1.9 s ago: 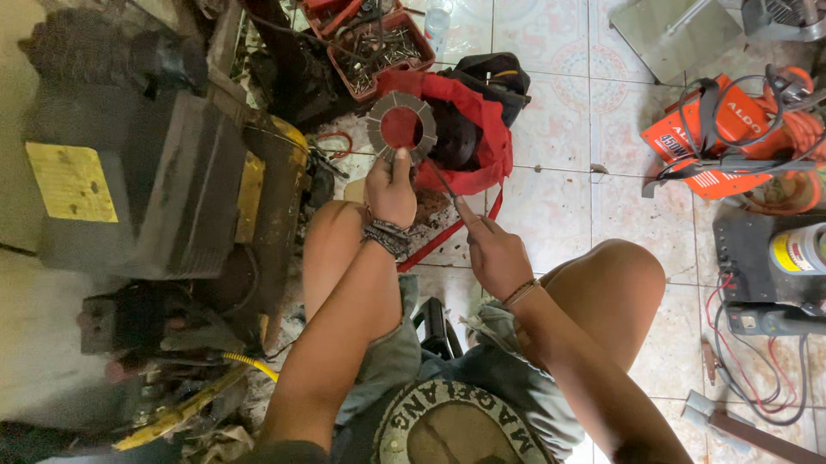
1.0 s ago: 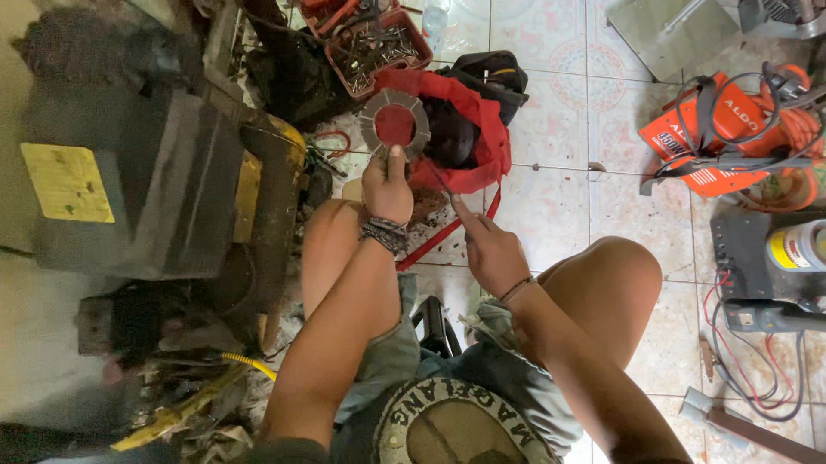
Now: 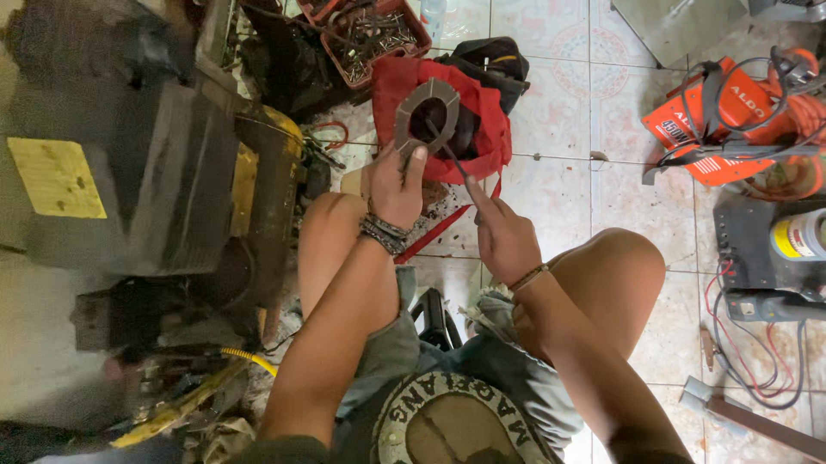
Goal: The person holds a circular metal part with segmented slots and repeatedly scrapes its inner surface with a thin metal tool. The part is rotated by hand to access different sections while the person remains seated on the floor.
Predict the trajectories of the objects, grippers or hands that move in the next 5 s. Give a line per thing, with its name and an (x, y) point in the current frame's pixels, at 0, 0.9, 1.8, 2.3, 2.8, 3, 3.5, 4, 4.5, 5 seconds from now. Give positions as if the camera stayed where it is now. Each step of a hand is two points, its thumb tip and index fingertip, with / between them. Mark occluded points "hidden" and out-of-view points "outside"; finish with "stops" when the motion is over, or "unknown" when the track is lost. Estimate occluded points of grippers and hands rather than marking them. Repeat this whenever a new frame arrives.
slotted grey metal ring: (427, 117) (404, 115) (409, 120) (419, 123) (420, 122) (410, 119) (428, 128) (411, 122) (401, 120) (411, 125)
left hand: (420, 135)/(417, 173) (390, 146)/(405, 168) (399, 144)/(404, 175) (412, 147)/(413, 181) (412, 153)/(416, 180) (400, 141)/(406, 172) (419, 152)/(417, 186) (401, 144)/(403, 181) (395, 141)/(398, 175) (400, 148)/(404, 179)

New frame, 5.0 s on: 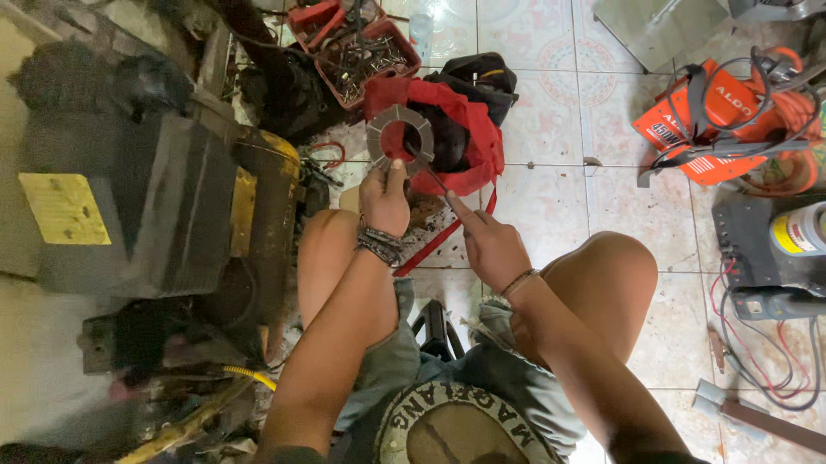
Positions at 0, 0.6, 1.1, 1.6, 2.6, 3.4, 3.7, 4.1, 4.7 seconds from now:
slotted grey metal ring: (400, 139) (372, 128) (417, 134) (385, 128) (389, 132) (409, 140) (410, 140) (397, 137) (376, 117)
left hand: (391, 162)/(396, 192) (369, 146)/(380, 175) (405, 154)/(411, 183) (374, 158)/(386, 179) (382, 153)/(394, 183) (401, 163)/(408, 194) (404, 164)/(409, 191) (392, 155)/(398, 182) (371, 149)/(381, 176)

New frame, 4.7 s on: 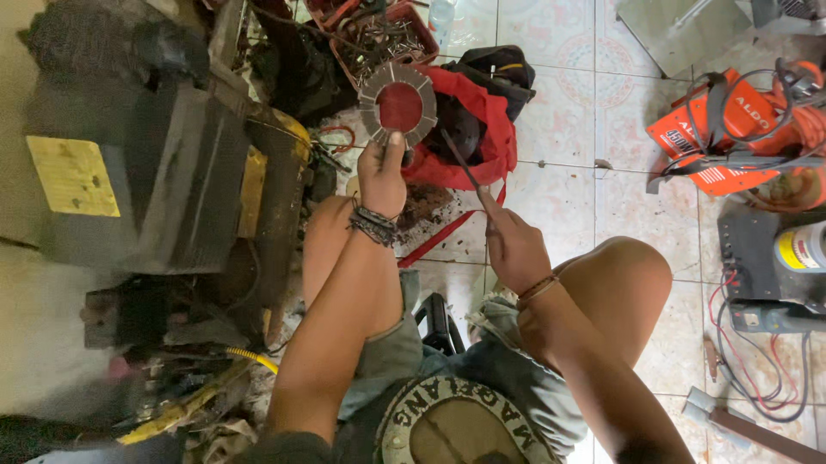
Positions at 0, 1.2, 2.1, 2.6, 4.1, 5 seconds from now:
slotted grey metal ring: (398, 106) (409, 118) (419, 123) (394, 113) (430, 128) (394, 113)
thin metal file tool: (479, 188) (473, 190) (468, 189) (484, 188) (463, 179) (455, 194)
left hand: (389, 138)/(398, 167) (400, 146)/(413, 165) (407, 145)/(407, 182) (389, 139)/(395, 167) (420, 157)/(431, 185) (387, 145)/(402, 167)
right hand: (494, 230)/(479, 192) (493, 235)/(475, 194) (489, 232)/(469, 196) (504, 230)/(486, 189) (481, 222)/(466, 185) (474, 235)/(455, 199)

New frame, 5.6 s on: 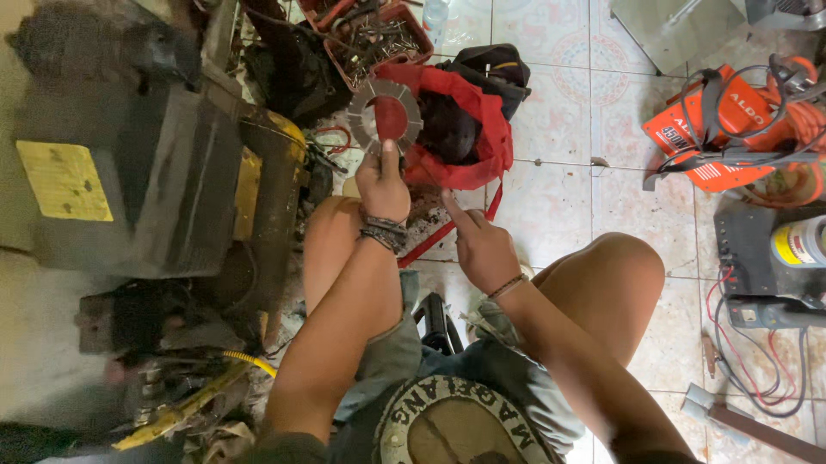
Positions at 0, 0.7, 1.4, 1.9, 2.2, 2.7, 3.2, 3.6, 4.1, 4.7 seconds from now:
slotted grey metal ring: (386, 117) (419, 122) (474, 167) (420, 131) stops
thin metal file tool: (445, 192) (486, 163) (525, 150) (470, 177) (465, 183) stops
left hand: (380, 140)/(398, 170) (404, 144)/(407, 179) (479, 184)/(476, 200) (413, 158)/(416, 191) (417, 157)/(419, 189) (418, 158)/(422, 181) (420, 157)/(425, 183) stops
right hand: (464, 230)/(443, 194) (493, 207)/(494, 167) (508, 190)/(538, 149) (485, 223)/(473, 182) (481, 228)/(466, 186) stops

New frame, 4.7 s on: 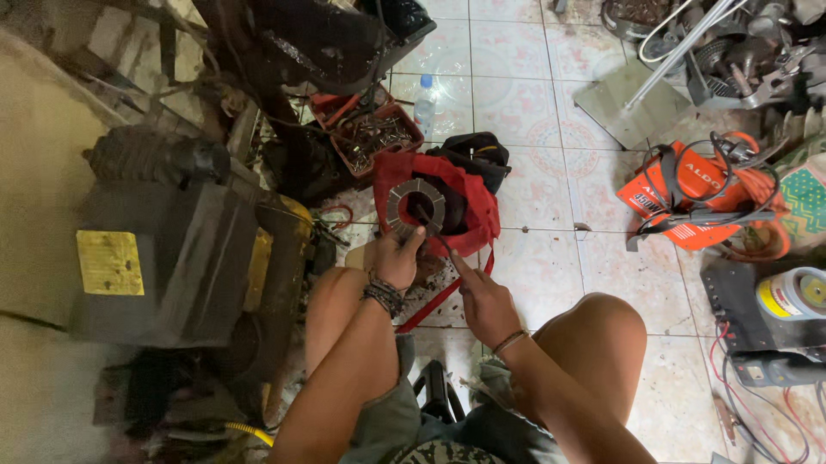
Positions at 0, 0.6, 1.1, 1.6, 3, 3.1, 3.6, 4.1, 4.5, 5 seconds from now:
slotted grey metal ring: (416, 209) (426, 164) (413, 170) (408, 169) (407, 172) (413, 177) (405, 171) (401, 174) (412, 180) (401, 177)
thin metal file tool: (452, 253) (466, 214) (451, 202) (445, 204) (439, 210) (439, 210) (436, 213) (437, 218) (438, 213) (436, 222)
left hand: (418, 231)/(421, 254) (428, 184)/(433, 194) (413, 190)/(421, 202) (413, 188)/(421, 201) (410, 190)/(417, 210) (415, 199)/(422, 214) (411, 190)/(418, 206) (403, 192)/(412, 211) (418, 201)/(425, 213) (403, 197)/(413, 210)
right hand: (469, 290)/(453, 254) (478, 246)/(463, 209) (463, 239)/(451, 200) (458, 235)/(447, 205) (453, 243)/(439, 208) (454, 246)/(440, 210) (450, 247)/(437, 213) (451, 252)/(437, 220) (453, 247)/(439, 215) (453, 255)/(436, 222)

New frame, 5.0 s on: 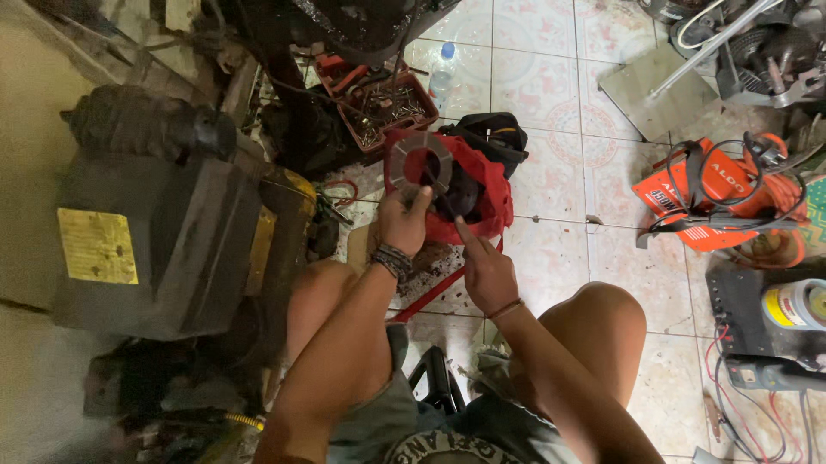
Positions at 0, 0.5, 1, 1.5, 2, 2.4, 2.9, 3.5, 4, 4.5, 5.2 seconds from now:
slotted grey metal ring: (421, 165) (421, 170) (425, 169) (399, 156) (408, 180) (418, 180) (423, 185) (379, 169) (423, 181) (420, 182) (381, 168)
thin metal file tool: (457, 218) (459, 223) (464, 226) (478, 234) (460, 235) (461, 234) (460, 233) (467, 242) (468, 236) (466, 238) (466, 243)
left hand: (422, 187)/(431, 202) (421, 192)/(430, 211) (426, 194)/(433, 213) (401, 174)/(412, 195) (413, 194)/(408, 234) (412, 207)/(420, 233) (422, 206)/(418, 240) (382, 189)/(397, 205) (418, 196)/(429, 209) (417, 206)/(426, 225) (387, 188)/(399, 197)
right hand: (472, 254)/(458, 219) (474, 258)/(461, 225) (478, 259)/(465, 228) (491, 267)/(477, 236) (475, 274)/(461, 239) (477, 271)/(464, 239) (476, 270)/(462, 238) (484, 274)/(468, 246) (486, 277)/(470, 243) (485, 276)/(469, 243) (484, 280)/(469, 252)

